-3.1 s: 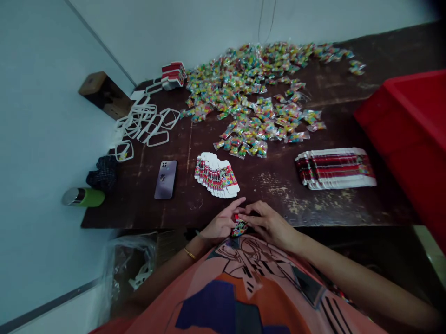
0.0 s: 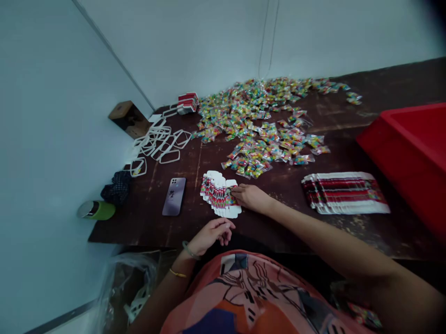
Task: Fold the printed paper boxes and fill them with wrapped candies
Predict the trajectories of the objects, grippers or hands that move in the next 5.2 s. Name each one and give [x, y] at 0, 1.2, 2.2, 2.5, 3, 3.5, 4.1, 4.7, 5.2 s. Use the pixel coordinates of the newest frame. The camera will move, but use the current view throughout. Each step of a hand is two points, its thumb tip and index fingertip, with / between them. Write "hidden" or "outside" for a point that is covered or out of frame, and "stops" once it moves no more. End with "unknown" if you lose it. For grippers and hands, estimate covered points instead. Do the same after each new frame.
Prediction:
colorful printed paper box: [233, 197] [259, 233] [261, 251] [259, 254] [244, 248] [245, 225] [261, 233] [265, 232] [265, 243]
wrapped candy: hidden hidden hidden hidden [261, 167] [274, 225] hidden hidden hidden
left hand: [232, 225]/[234, 230] [268, 237]/[263, 238] [262, 236]/[268, 230] [256, 250]/[262, 225] [240, 246]/[243, 235] [244, 229]/[252, 216] [266, 235]/[266, 223] [265, 226]/[273, 222] [270, 239]/[275, 235]
right hand: [235, 202]/[232, 198] [266, 233]/[266, 233] [265, 235]/[262, 242] [262, 241]/[252, 238] [259, 179]/[257, 168] [276, 251]/[270, 233] [273, 224]/[266, 222] [270, 224]/[262, 219] [274, 238]/[266, 230]

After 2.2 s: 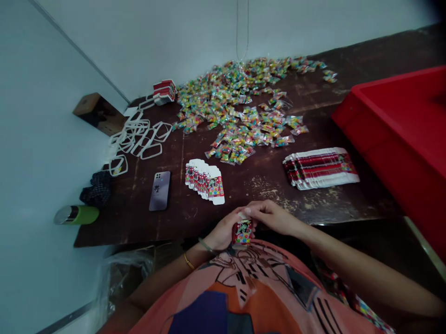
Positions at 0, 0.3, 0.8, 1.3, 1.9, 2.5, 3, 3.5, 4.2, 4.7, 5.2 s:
colorful printed paper box: [243, 231] [241, 233] [227, 231] [227, 208] [243, 215] [245, 213] [246, 223] hidden hidden hidden hidden
colorful printed paper box: [217, 186] [217, 186] [217, 186] [217, 186] [217, 186] [217, 186] [217, 186] [217, 186] [227, 212] [242, 222] [245, 219]
fanned stack of flat printed boxes: [202, 180] [202, 180] [202, 180] [202, 180] [202, 180] [202, 180] [202, 180] [201, 180] [214, 179] stops
wrapped candy: hidden hidden [242, 153] [258, 207] hidden hidden hidden hidden hidden hidden hidden
left hand: [245, 218]/[251, 212] [239, 231]/[246, 208] [225, 229]/[228, 219] [227, 213]/[236, 201] [248, 216]/[250, 206] [247, 208]/[255, 204] [251, 219]/[258, 215] [210, 192]/[207, 178] [234, 206]/[244, 203] [257, 233]/[258, 223] [261, 233]/[251, 230]
right hand: [246, 216]/[244, 223] [244, 222]/[235, 221] [241, 165]/[239, 154] [261, 230]/[254, 214] [253, 205]/[247, 204] [251, 205]/[243, 201] [255, 217]/[248, 211] [321, 240]/[316, 235] [246, 239]/[236, 233] [244, 224]/[242, 222] [250, 225]/[251, 227]

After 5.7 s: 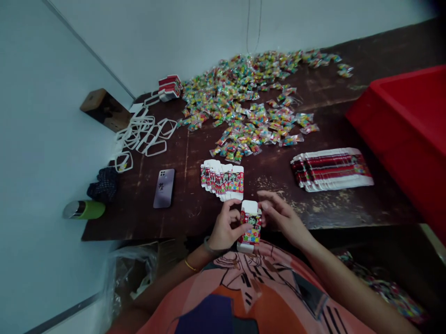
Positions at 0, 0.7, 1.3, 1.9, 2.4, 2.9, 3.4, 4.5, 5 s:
colorful printed paper box: [250, 226] [249, 233] [249, 233] [217, 217] [240, 200] [249, 214] [252, 218] [280, 222] hidden
wrapped candy: hidden hidden hidden [263, 153] [267, 216] hidden hidden hidden hidden
left hand: [251, 225]/[241, 204] [246, 220]/[252, 209] [250, 225]/[255, 213] [220, 221]/[224, 214] [245, 203]/[245, 194] [256, 215]/[257, 207] [252, 212]/[259, 212] [248, 216]/[258, 209] [221, 199]/[226, 197]
right hand: [261, 209]/[254, 204] [248, 218]/[245, 218] [256, 227]/[241, 225] [265, 157]/[261, 151] [272, 234]/[262, 227] [252, 200]/[250, 203] [254, 214]/[250, 209] [294, 219]/[283, 214] [233, 189]/[231, 173]

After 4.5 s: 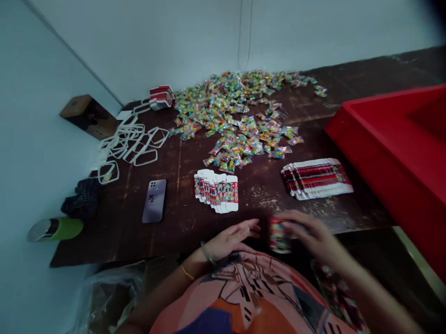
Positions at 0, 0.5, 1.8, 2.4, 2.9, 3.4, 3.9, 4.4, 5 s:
colorful printed paper box: [231, 192] [226, 193] [254, 238] [251, 246] [245, 243] [230, 225] [254, 227] [252, 230] [255, 230]
wrapped candy: hidden hidden hidden hidden [245, 170] [255, 194] [255, 206] hidden hidden
left hand: [247, 230]/[255, 221] [218, 212]/[222, 210] [250, 234]/[243, 220] [245, 239]/[245, 212] [243, 239]/[248, 221] [228, 231]/[231, 222] [256, 235]/[254, 218] [247, 222]/[253, 220] [253, 228]/[256, 218]
right hand: [291, 230]/[280, 226] [229, 200]/[227, 184] [260, 224]/[260, 226] [248, 231]/[242, 232] [248, 182]/[238, 179] [258, 206]/[253, 201] [260, 205]/[259, 205] [254, 221]/[249, 215] [254, 217]/[249, 215]

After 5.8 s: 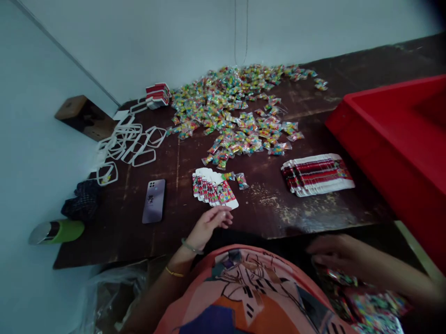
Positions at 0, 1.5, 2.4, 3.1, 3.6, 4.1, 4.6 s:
colorful printed paper box: [226, 193] [247, 236] [248, 246] [240, 221] [245, 223] [249, 218] [246, 224]
pink and blue wrapped candy: [242, 181] [242, 181] [242, 181] [265, 229] hidden hidden hidden
left hand: [232, 215]/[237, 211] [247, 229]/[240, 216] [250, 243]/[249, 210] [245, 229]/[246, 215] [241, 212]/[253, 219] [252, 223]/[254, 215] [247, 219]/[254, 214]
right hand: [318, 248]/[313, 242] [257, 222]/[257, 223] [257, 239]/[242, 233] [269, 234]/[260, 225] [260, 213]/[254, 209] [253, 219]/[247, 215] [253, 215]/[246, 213]

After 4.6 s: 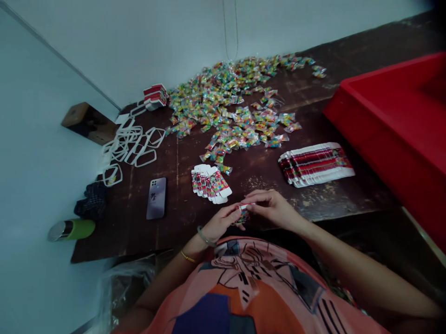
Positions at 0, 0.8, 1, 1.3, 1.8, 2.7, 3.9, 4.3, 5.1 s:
colorful printed paper box: [220, 184] [220, 184] [220, 184] [220, 184] [220, 184] [220, 184] [240, 218] [247, 225] [247, 233]
left hand: [242, 211]/[250, 206] [250, 219]/[257, 215] [251, 221]/[257, 218] [248, 222]/[254, 217] [247, 219]/[254, 214] [229, 210]/[236, 206] [256, 227]/[248, 226] [244, 221]/[238, 208] [244, 223]/[253, 211]
right hand: [247, 207]/[241, 205] [257, 213]/[251, 213] [257, 208]/[253, 209] [252, 212]/[246, 210] [253, 214]/[245, 212] unknown

